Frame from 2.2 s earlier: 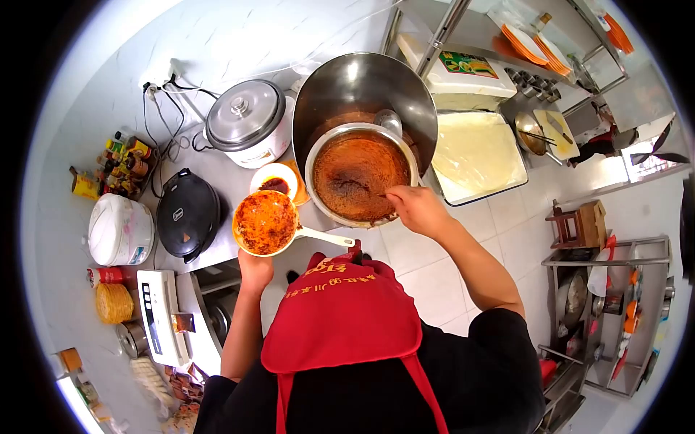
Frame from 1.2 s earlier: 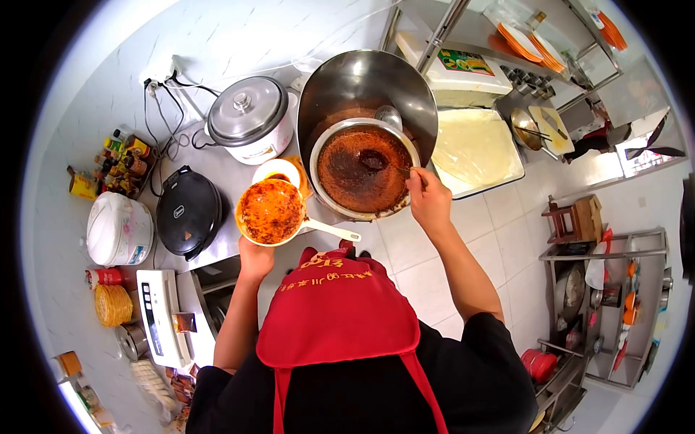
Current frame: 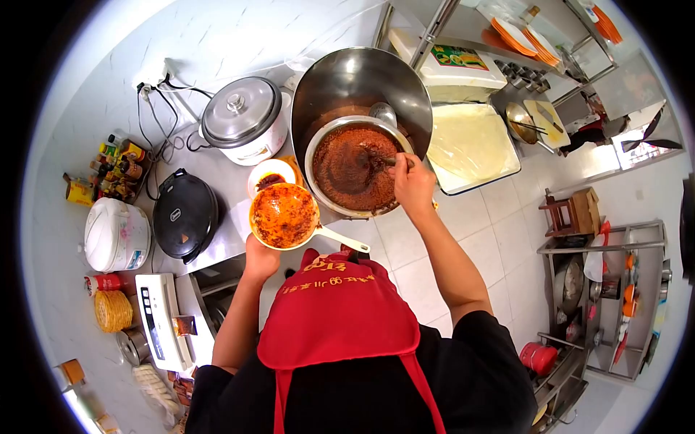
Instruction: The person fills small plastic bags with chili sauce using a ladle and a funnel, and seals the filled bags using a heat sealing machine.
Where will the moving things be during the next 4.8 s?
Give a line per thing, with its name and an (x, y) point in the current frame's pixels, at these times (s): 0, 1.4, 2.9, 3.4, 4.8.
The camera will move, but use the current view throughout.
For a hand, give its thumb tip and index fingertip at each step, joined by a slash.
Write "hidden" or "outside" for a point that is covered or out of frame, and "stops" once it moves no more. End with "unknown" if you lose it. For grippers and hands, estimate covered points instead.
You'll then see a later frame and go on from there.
cream plastic funnel with handle: (285, 216) (299, 189) (300, 149) (289, 138) (295, 141)
long-handled metal ladle: (386, 161) (413, 135) (338, 185) (337, 221) (332, 194)
left hand: (280, 238)/(284, 223) (287, 209)/(291, 188) (286, 179)/(286, 159) (288, 170)/(284, 149) (287, 174)/(286, 156)
right hand: (398, 158)/(399, 160) (481, 125)/(472, 127) (462, 240)/(463, 215) (424, 293)/(426, 269) (421, 276)/(422, 246)

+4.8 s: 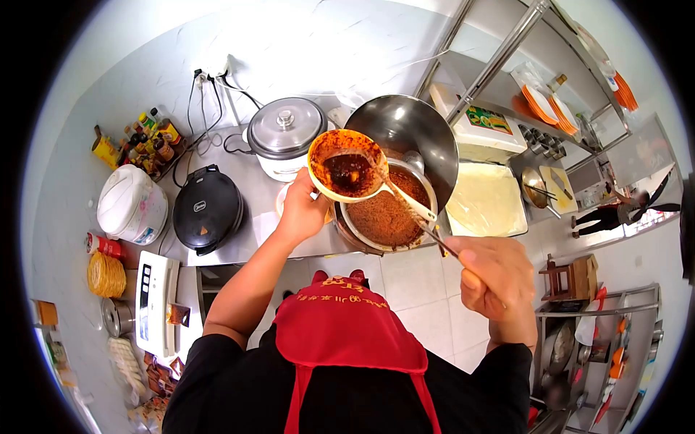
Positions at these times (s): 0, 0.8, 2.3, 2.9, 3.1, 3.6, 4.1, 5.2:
cream plastic funnel with handle: (347, 167) (350, 162) (337, 180) (324, 212) (330, 212) (349, 199) (352, 189) (352, 166)
long-handled metal ladle: (406, 208) (407, 204) (442, 187) (420, 218) (426, 210) (435, 207) (439, 164) (403, 201)
left hand: (334, 194)/(337, 178) (342, 191)/(342, 175) (328, 203)/(329, 193) (312, 228)/(316, 211) (317, 228)/(324, 215) (335, 217)/(340, 204) (336, 207)/(339, 196) (335, 192)/(339, 176)
right hand: (460, 277)/(464, 254) (457, 253)/(463, 239) (505, 218)/(494, 217) (447, 215)/(442, 218) (466, 212)/(458, 215) (477, 208)/(469, 210) (524, 174)/(513, 174) (469, 269)/(472, 252)

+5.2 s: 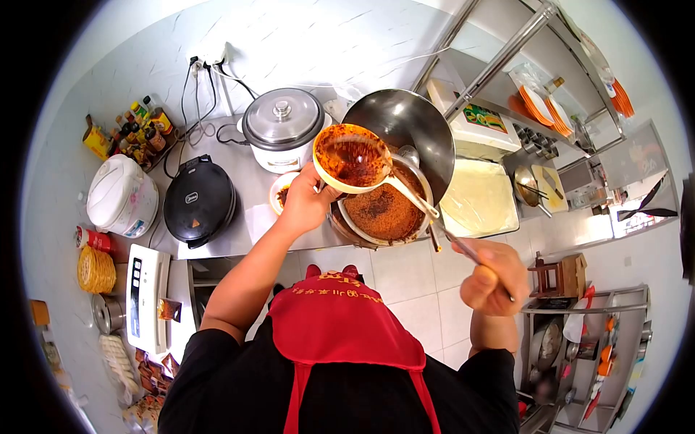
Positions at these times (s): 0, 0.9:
long-handled metal ladle: (415, 197) (426, 207)

